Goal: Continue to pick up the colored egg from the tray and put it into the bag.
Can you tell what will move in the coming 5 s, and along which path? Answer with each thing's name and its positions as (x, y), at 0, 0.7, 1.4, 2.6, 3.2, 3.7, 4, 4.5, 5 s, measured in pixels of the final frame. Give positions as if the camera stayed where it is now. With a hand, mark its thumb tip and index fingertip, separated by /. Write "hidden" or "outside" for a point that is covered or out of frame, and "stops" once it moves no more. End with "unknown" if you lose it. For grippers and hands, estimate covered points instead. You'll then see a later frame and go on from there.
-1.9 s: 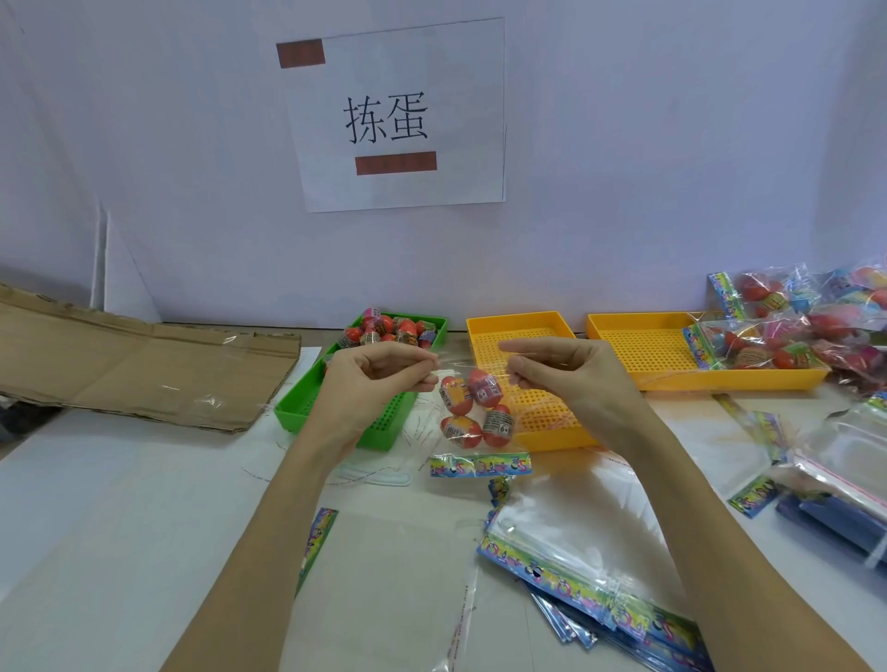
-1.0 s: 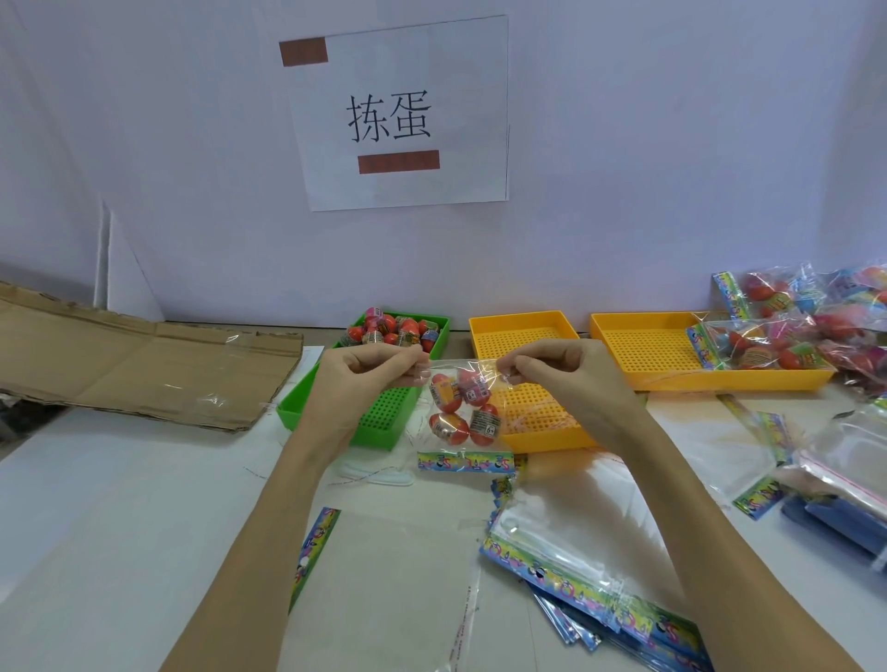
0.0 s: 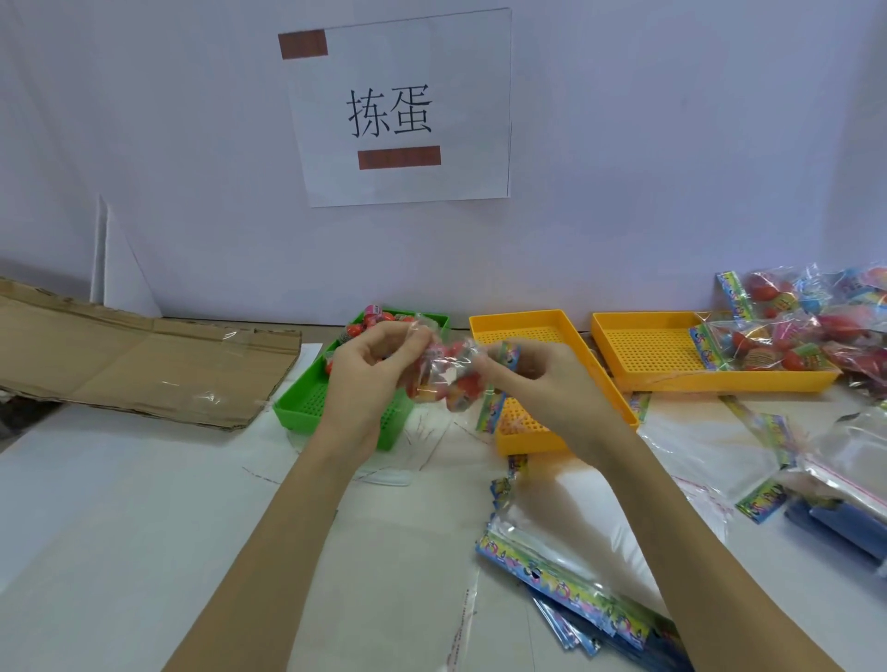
clear bag of four toy eggs: (450, 374) (466, 375) (451, 371) (449, 351) (448, 369) (452, 380) (459, 387) (461, 382) (469, 354)
left hand: (426, 336)/(432, 335) (437, 340)/(444, 343) (426, 329)/(429, 330) (414, 322)/(426, 338) (421, 317)/(421, 336) (413, 322)/(419, 344) (420, 319)/(433, 341) (428, 324)/(433, 334) (396, 312)/(439, 345)
right hand: (477, 350)/(471, 357) (507, 320)/(498, 365) (469, 342)/(458, 358) (466, 349)/(465, 345) (489, 331)/(463, 362) (485, 333)/(464, 356) (468, 358)/(467, 349) (498, 321)/(465, 354) (502, 324)/(475, 315)

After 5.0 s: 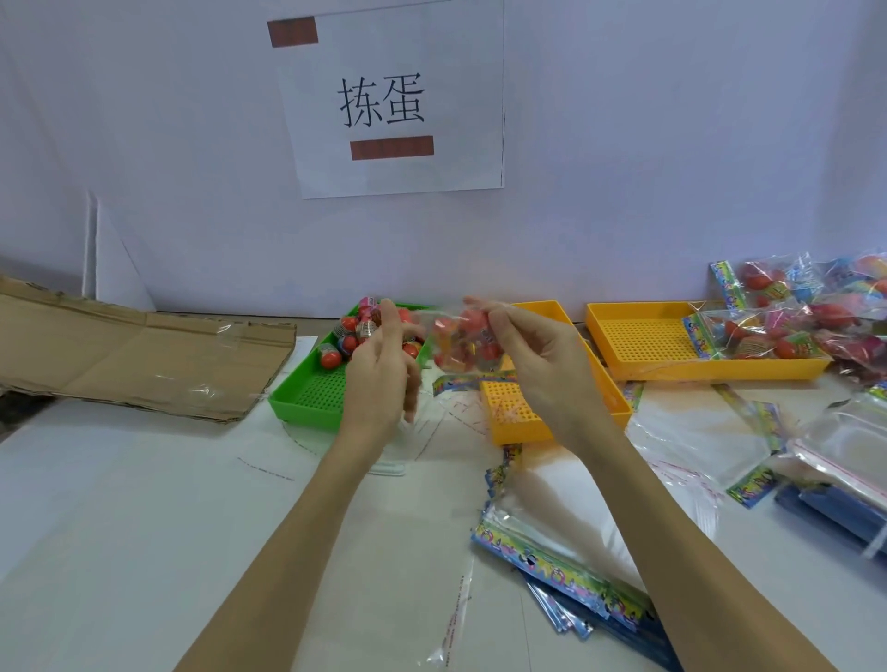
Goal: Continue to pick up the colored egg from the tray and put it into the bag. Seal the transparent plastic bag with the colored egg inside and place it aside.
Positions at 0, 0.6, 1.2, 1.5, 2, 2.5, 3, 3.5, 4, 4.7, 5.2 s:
clear bag of four toy eggs: (463, 344) (447, 330) (444, 366) (446, 361) (436, 354) (794, 257) (822, 292) stops
clear bag with colorful header: hidden hidden hidden hidden hidden hidden (573, 523) (557, 499) (453, 352) (451, 375) (463, 371)
left hand: (391, 303)/(435, 336) (443, 328)/(435, 316) (428, 324)/(432, 331) (416, 315)/(427, 323) (394, 316)/(402, 330) (458, 373)/(454, 368) (539, 417)/(516, 417) (565, 499)/(563, 472) (442, 354)/(457, 354) (464, 353)/(454, 368) (459, 348)/(450, 355)
right hand: (496, 313)/(470, 305) (485, 335)/(475, 351) (482, 339)/(482, 354) (489, 329)/(479, 340) (463, 371)/(460, 362) (586, 304)/(614, 306) (567, 319)/(558, 304) (562, 328)/(550, 316) (506, 312)/(483, 331) (510, 329)/(504, 365) (503, 325)/(484, 351)

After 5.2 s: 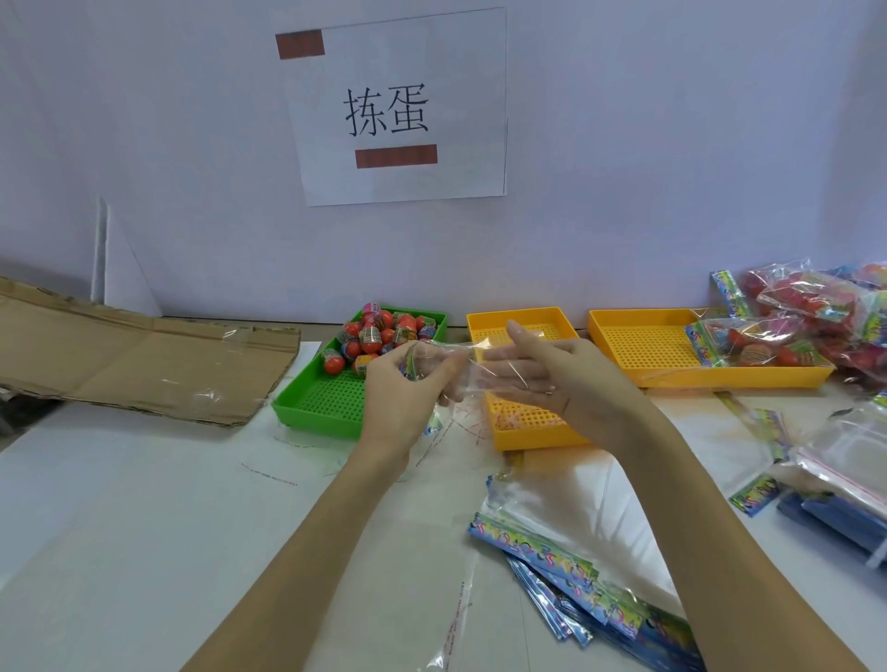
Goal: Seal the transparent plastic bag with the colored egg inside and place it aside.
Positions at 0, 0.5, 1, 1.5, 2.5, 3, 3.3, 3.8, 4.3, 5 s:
clear bag with colorful header: (464, 377) (489, 382) (464, 398) (462, 415) (454, 427) (460, 410) (459, 414) (457, 393) (445, 416) (459, 402)
red toy egg with green wrapper: hidden hidden hidden hidden hidden hidden hidden (498, 283) (493, 317) (464, 367)
left hand: (460, 354)/(452, 361) (501, 399)/(495, 362) (488, 357)/(470, 359) (489, 371)/(460, 375) (498, 412)/(481, 382) (446, 381)/(435, 404) (446, 388)/(450, 397) (460, 368)/(455, 381) (467, 378)/(457, 381) (486, 369)/(468, 376)
right hand: (504, 332)/(485, 358) (524, 342)/(505, 370) (503, 336)/(486, 355) (496, 362)/(476, 382) (467, 334)/(473, 375) (406, 314)/(377, 307) (406, 341)/(397, 338) (501, 286)/(504, 270) (500, 318)/(496, 303) (478, 358)/(475, 352)

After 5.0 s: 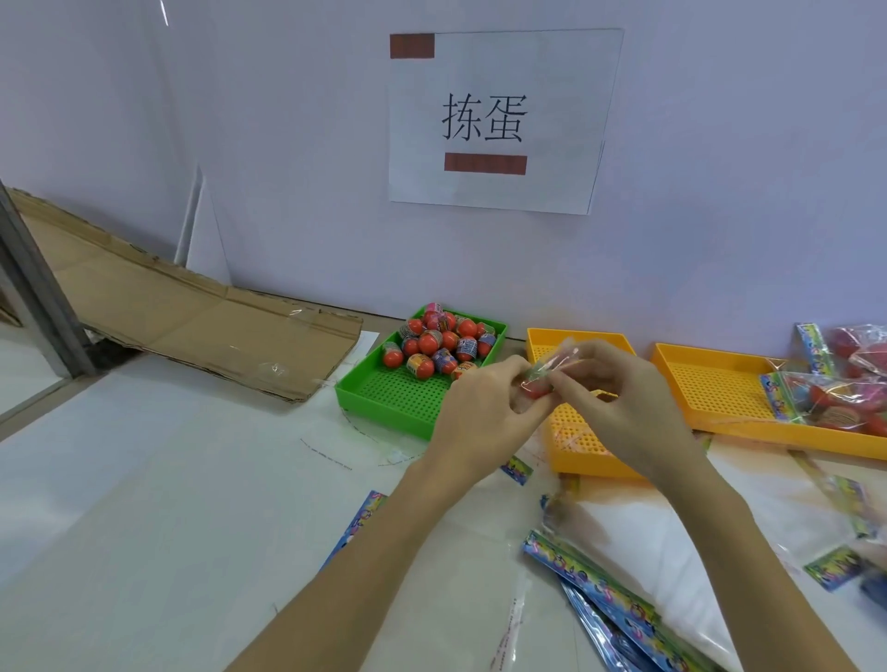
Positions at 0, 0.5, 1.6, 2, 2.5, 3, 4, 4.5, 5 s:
clear bag with colorful header: (529, 416) (529, 410) (521, 425) (529, 426) (521, 433) (502, 448) (498, 428) (523, 385) (526, 367)
red toy egg with green wrapper: (536, 381) hidden hidden hidden hidden (480, 439) (488, 428) (524, 366) (538, 350)
red toy egg with orange wrapper: (464, 371) (464, 371) (565, 343) (562, 353) (543, 387) (534, 401) (515, 419) (556, 371) hidden
left hand: (558, 387)/(536, 391) (550, 399)/(531, 413) (542, 372)/(526, 373) (524, 359)/(535, 368) (525, 353)/(533, 380) (523, 364)/(522, 371) (518, 331)/(525, 360) (530, 389)/(512, 354) (533, 370)/(538, 363)
right hand: (553, 375)/(551, 368) (556, 343)/(542, 341) (572, 333)/(581, 319) (567, 342)/(568, 325) (554, 363)/(545, 366) (537, 381)/(526, 373) (500, 429)/(518, 412) (547, 369)/(558, 363) (554, 365)/(547, 384)

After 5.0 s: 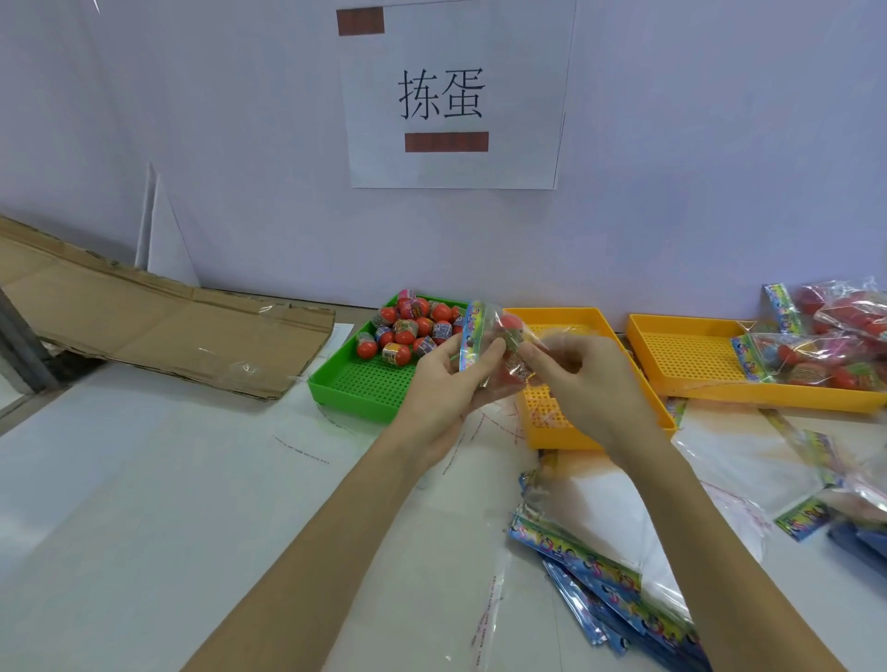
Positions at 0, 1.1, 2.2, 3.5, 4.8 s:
clear bag with colorful header: (496, 346) (482, 368) (482, 364) (482, 436) (500, 385)
left hand: (503, 349)/(508, 341) (479, 330)/(499, 349) (504, 354)/(511, 346) (479, 391)/(498, 374) (536, 394)/(517, 357)
right hand: (523, 343)/(517, 362) (506, 352)/(514, 363) (518, 341)/(510, 336) (427, 331)/(398, 328) (504, 324)/(512, 283)

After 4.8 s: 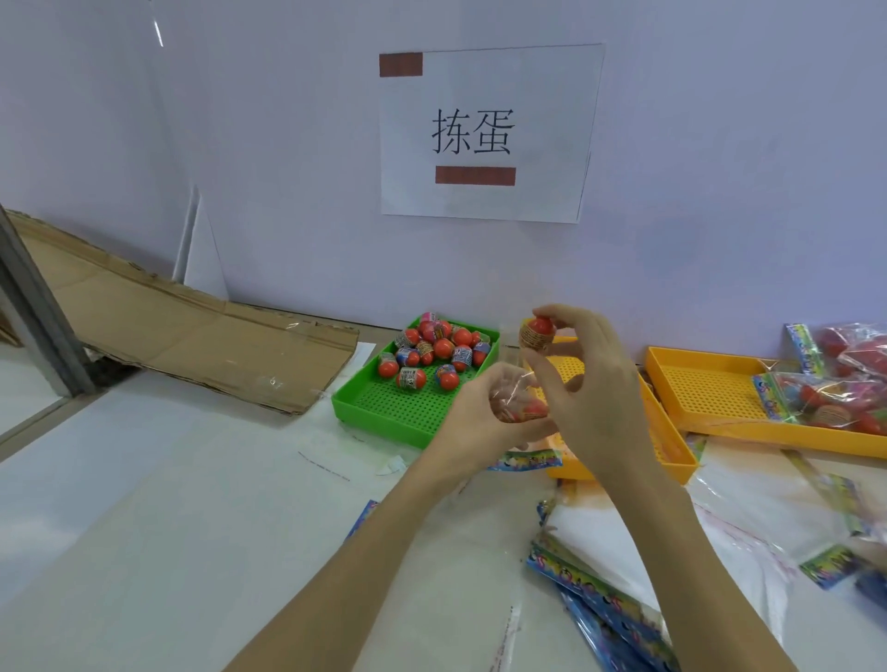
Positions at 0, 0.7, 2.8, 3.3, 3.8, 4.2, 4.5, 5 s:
clear bag with colorful header: (521, 413) (524, 410) hidden (519, 423) (510, 425) (509, 425) (498, 422) (487, 424)
red toy egg with green wrapper: hidden hidden hidden hidden (492, 434) (489, 439) (481, 437) (467, 434)
red toy egg with orange wrapper: hidden hidden hidden hidden (525, 442) (524, 446) (508, 442) (497, 449)
red toy egg with yellow wrapper: (538, 331) (552, 353) hidden (513, 402) (518, 416) (512, 418) (499, 418) (492, 417)
red toy egg with blue wrapper: hidden hidden (493, 321) (539, 368) (538, 373) (525, 357) (509, 385) (486, 388)
left hand: (557, 423)/(538, 386) (563, 403)/(539, 366) unknown
right hand: (528, 353)/(538, 314) (544, 357)/(554, 340) (485, 329)/(486, 307) (540, 380)/(537, 351) (547, 385)/(527, 362) (531, 369)/(526, 342) (505, 388)/(515, 365) (473, 421)/(483, 352)

